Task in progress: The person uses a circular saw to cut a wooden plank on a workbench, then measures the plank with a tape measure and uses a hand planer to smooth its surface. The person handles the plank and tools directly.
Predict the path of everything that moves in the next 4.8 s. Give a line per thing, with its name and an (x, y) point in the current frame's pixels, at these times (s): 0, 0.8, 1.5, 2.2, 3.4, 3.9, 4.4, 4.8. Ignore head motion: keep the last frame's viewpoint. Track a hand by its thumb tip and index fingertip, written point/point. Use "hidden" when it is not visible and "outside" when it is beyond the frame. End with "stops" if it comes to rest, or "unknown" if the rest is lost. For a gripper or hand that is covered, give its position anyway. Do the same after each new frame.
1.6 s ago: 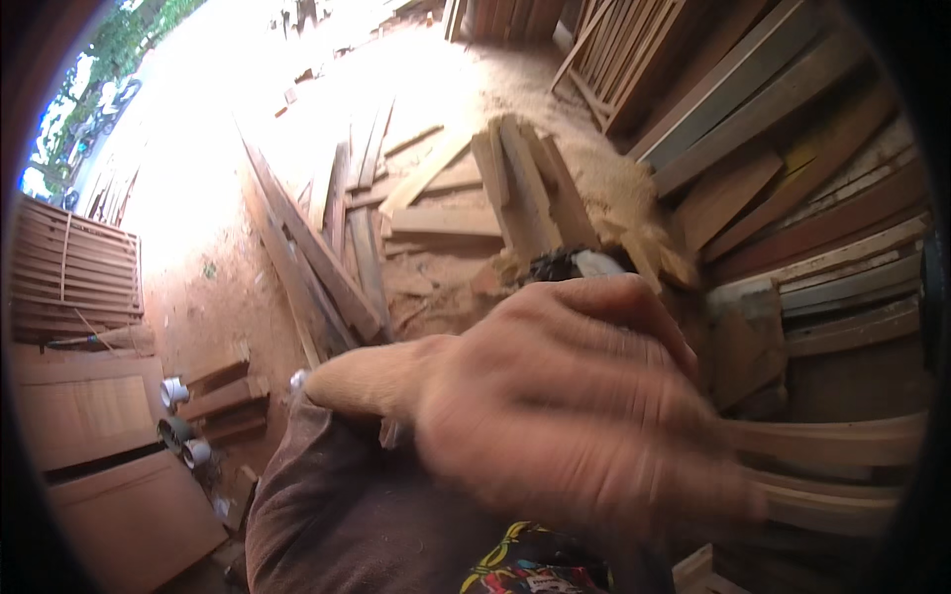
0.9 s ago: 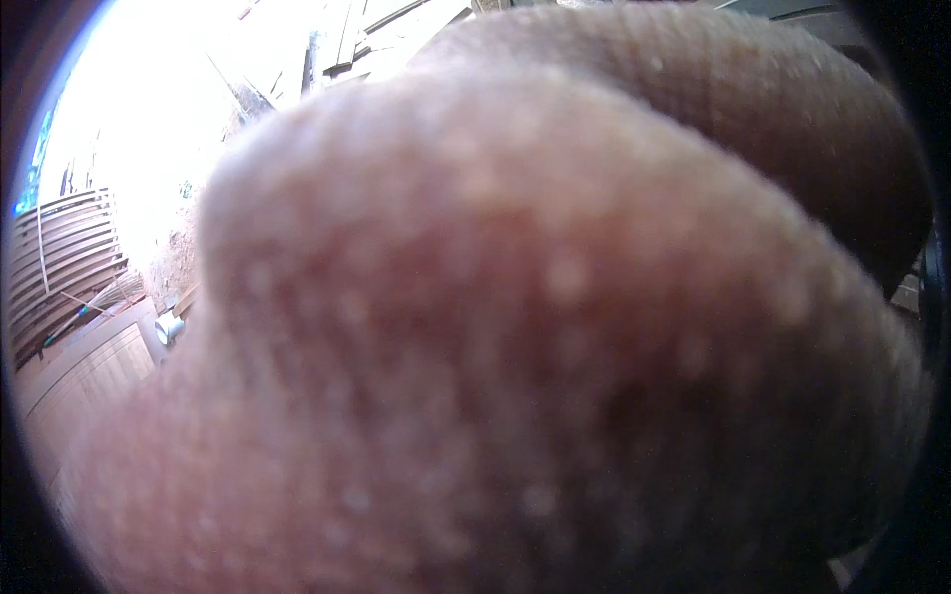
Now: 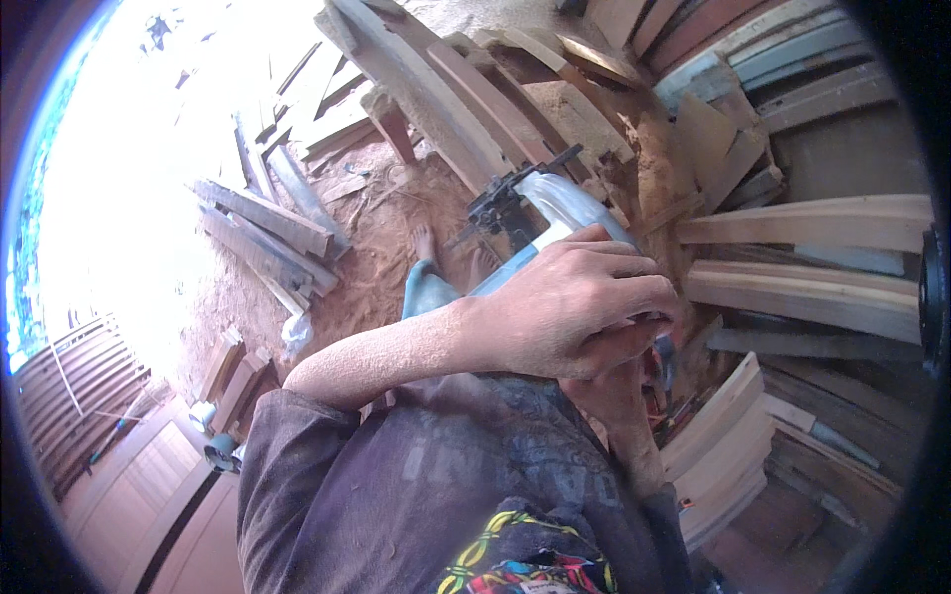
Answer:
teal circular saw with wooden guide fence: (538, 230) (548, 316) (516, 251) (527, 251) (524, 276) (515, 264) (505, 254) (495, 243)
red electric hand planer: hidden (642, 341) (636, 315) (658, 323) (647, 328) stops
left hand: (647, 341)/(669, 319) (618, 334)/(633, 317) (640, 361)/(650, 349) (617, 319)/(621, 302) (545, 180)/(476, 154) (533, 173)/(459, 139) (524, 163)/(447, 133) (522, 152)/(447, 128)
right hand: (548, 351)/(564, 296) (464, 329)/(492, 279) (498, 347)/(511, 325) (508, 345)/(521, 305) (512, 342)/(527, 330) (500, 330)/(516, 316) (490, 319)/(506, 305) (481, 307)/(494, 291)

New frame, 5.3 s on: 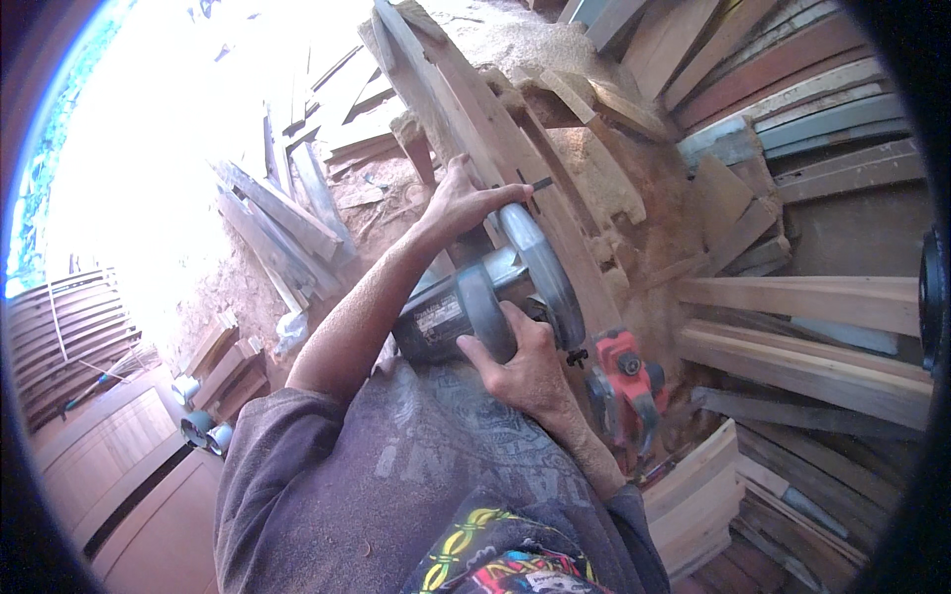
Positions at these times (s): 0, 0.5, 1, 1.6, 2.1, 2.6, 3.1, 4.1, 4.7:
teal circular saw with wooden guide fence: (489, 279) (485, 272) (479, 262) (472, 248) (465, 237) (459, 223) (455, 209) (444, 181) (437, 162)
left hand: (529, 194)/(464, 162) (523, 187)/(459, 154) (520, 177)/(457, 146) (513, 163)/(450, 142) (508, 152)/(446, 131) (502, 142)/(439, 126) (494, 127)/(440, 114) (485, 102)/(434, 104) (474, 88)/(430, 95)
right hand: (467, 340)/(479, 318) (459, 330)/(473, 309) (455, 319)/(468, 300) (444, 305)/(462, 285) (436, 294)/(455, 275) (434, 278)/(448, 259) (430, 263)/(440, 241) (418, 232)/(430, 219) (408, 212)/(423, 198)

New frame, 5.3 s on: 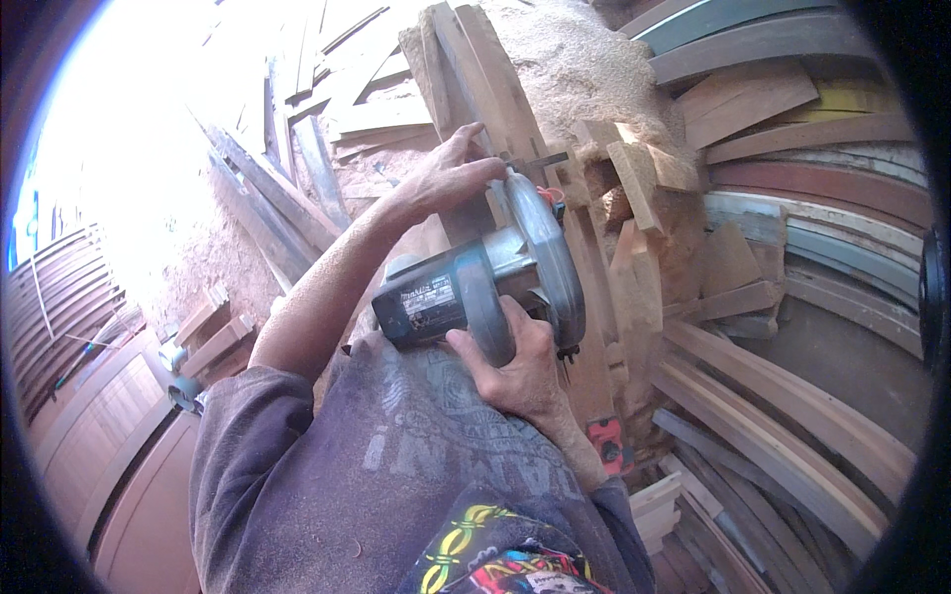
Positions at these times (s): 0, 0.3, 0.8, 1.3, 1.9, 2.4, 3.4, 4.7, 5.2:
teal circular saw with wooden guide fence: (487, 261) (486, 251) (479, 232) (475, 213) (469, 194) (459, 177) (445, 146) (426, 97) (413, 74)
left hand: (507, 174)/(474, 128) (476, 186)/(473, 120) (462, 162)/(470, 108) (460, 145)/(464, 98) (453, 131)/(462, 85) (449, 118)/(457, 75) (443, 92)/(446, 55) (422, 60)/(433, 24) (403, 41)/(425, 19)
right hand: (459, 337)/(471, 312) (455, 326)/(469, 302) (447, 305)/(462, 283) (440, 284)/(457, 268) (431, 259)/(448, 244) (424, 236)/(441, 222) (403, 196)/(420, 173) (369, 137)/(391, 117) (346, 111)/(369, 94)

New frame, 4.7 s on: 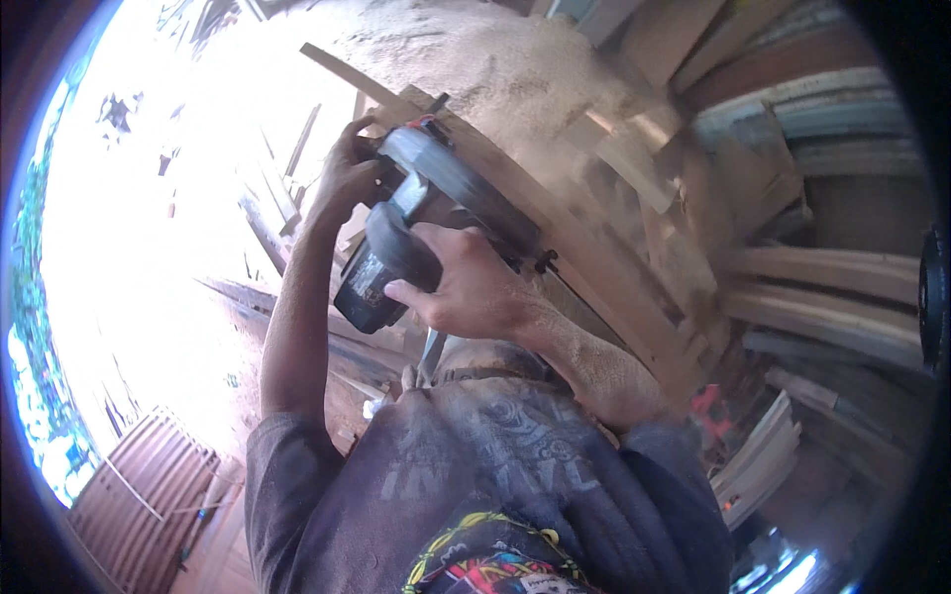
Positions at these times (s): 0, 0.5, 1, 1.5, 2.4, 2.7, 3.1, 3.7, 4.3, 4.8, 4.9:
teal circular saw with wooden guide fence: (413, 205) (389, 188) (377, 179) (367, 168) (335, 154) (346, 169) (414, 233) (663, 386) (700, 414) (703, 423) (702, 429)
thin brown wood strip: hidden hidden hidden hidden hidden hidden hidden (507, 227) (551, 312) (589, 266) (606, 262)
left hand: (386, 163)/(373, 121) (357, 154)/(362, 120) (346, 146)/(355, 119) (342, 136)/(350, 114) (316, 118)/(307, 87) (298, 117)/(281, 63) (336, 148)/(310, 74) (538, 279)/(555, 238) (543, 324)/(554, 301) (579, 298)/(599, 248) (575, 287)/(608, 227)
right hand: (393, 286)/(399, 254) (358, 272)/(366, 240) (349, 263)/(358, 236) (336, 250)/(350, 225) (303, 228)/(318, 208) (338, 249)/(337, 223) (429, 353)/(429, 328) (665, 419)/(674, 401) (697, 443)/(707, 430) (697, 455)/(705, 442) (697, 459)/(706, 446)

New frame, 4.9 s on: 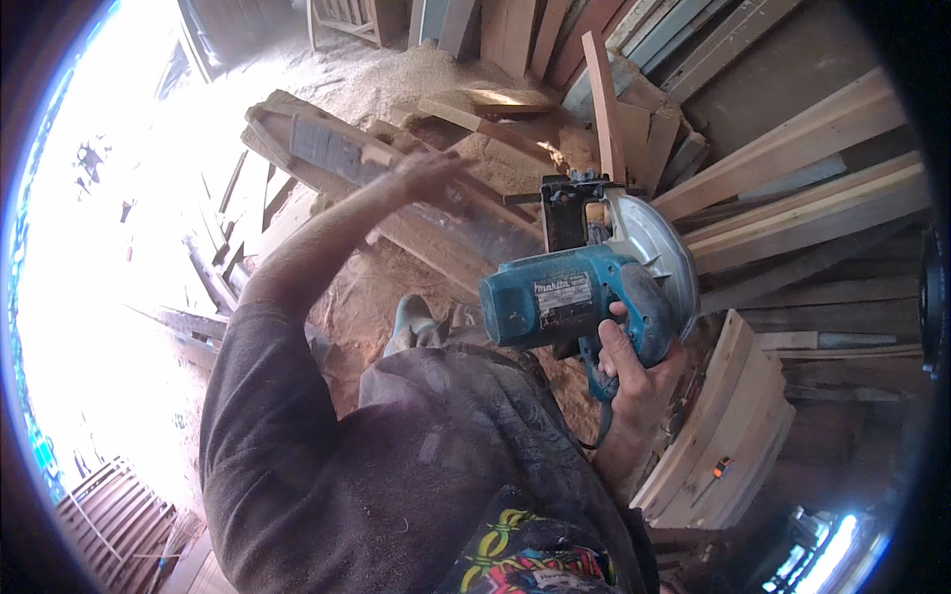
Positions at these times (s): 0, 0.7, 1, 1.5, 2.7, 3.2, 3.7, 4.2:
teal circular saw with wooden guide fence: (597, 276) (575, 262) (579, 269) (589, 271) (614, 280) (605, 275) (556, 296) (557, 351)
long grey weathered plank: (446, 211) (463, 166) (437, 217) (388, 267) (430, 221) (435, 192) (427, 201) (427, 201)
thin brown wood strip: (464, 178) (487, 175) (499, 174) stops
left hand: (448, 221)/(470, 160) (384, 176)/(420, 109) (361, 241)/(369, 169) (407, 287)/(389, 272) (471, 232)/(415, 220) (471, 170)/(402, 182) (348, 295)/(322, 291) (631, 276)/(640, 229)
right hand: (609, 320)/(619, 306) (601, 301)/(616, 289) (603, 305)/(614, 293) (621, 300)/(626, 286) (641, 308)/(640, 292) (631, 315)/(631, 297) (552, 351)/(560, 327) (562, 386)/(560, 344)

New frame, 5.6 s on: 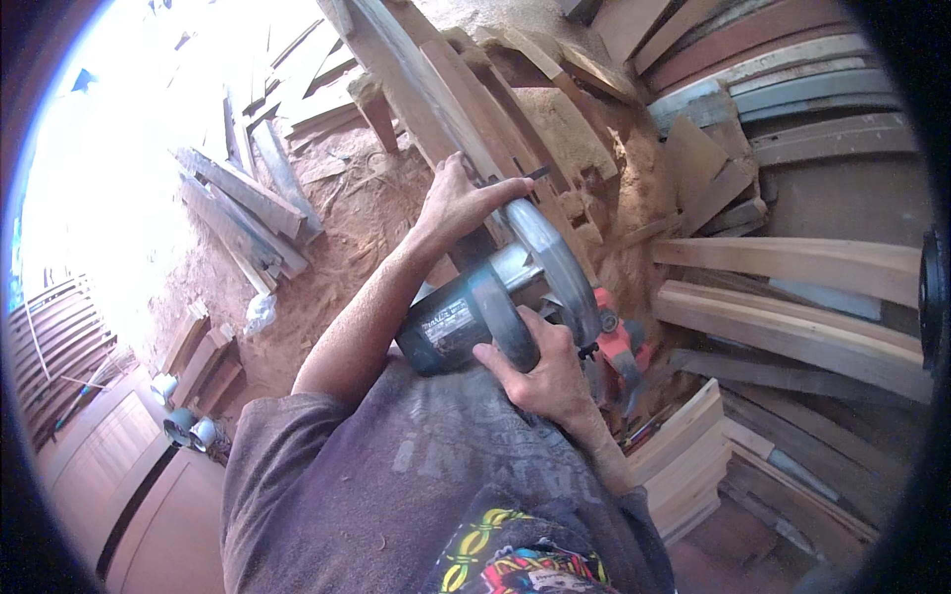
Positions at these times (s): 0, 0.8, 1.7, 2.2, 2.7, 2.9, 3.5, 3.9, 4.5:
teal circular saw with wooden guide fence: (502, 282) (491, 263) (469, 245) (459, 232) (450, 215) (446, 207) (433, 193) (425, 182) (414, 163)
left hand: (529, 191)/(490, 163) (514, 172)/(477, 144) (499, 152)/(447, 129) (497, 140)/(439, 118) (476, 123)/(417, 108) (474, 118)/(420, 106) (454, 102)/(414, 97) (445, 94)/(400, 85) (437, 76)/(392, 74)
right hand: (481, 351)/(497, 333) (472, 333)/(490, 320) (452, 311)/(463, 280) (443, 300)/(457, 270) (426, 281)/(440, 255) (418, 276)/(436, 247) (408, 263)/(422, 225) (393, 247)/(413, 211) (381, 221)/(401, 184)

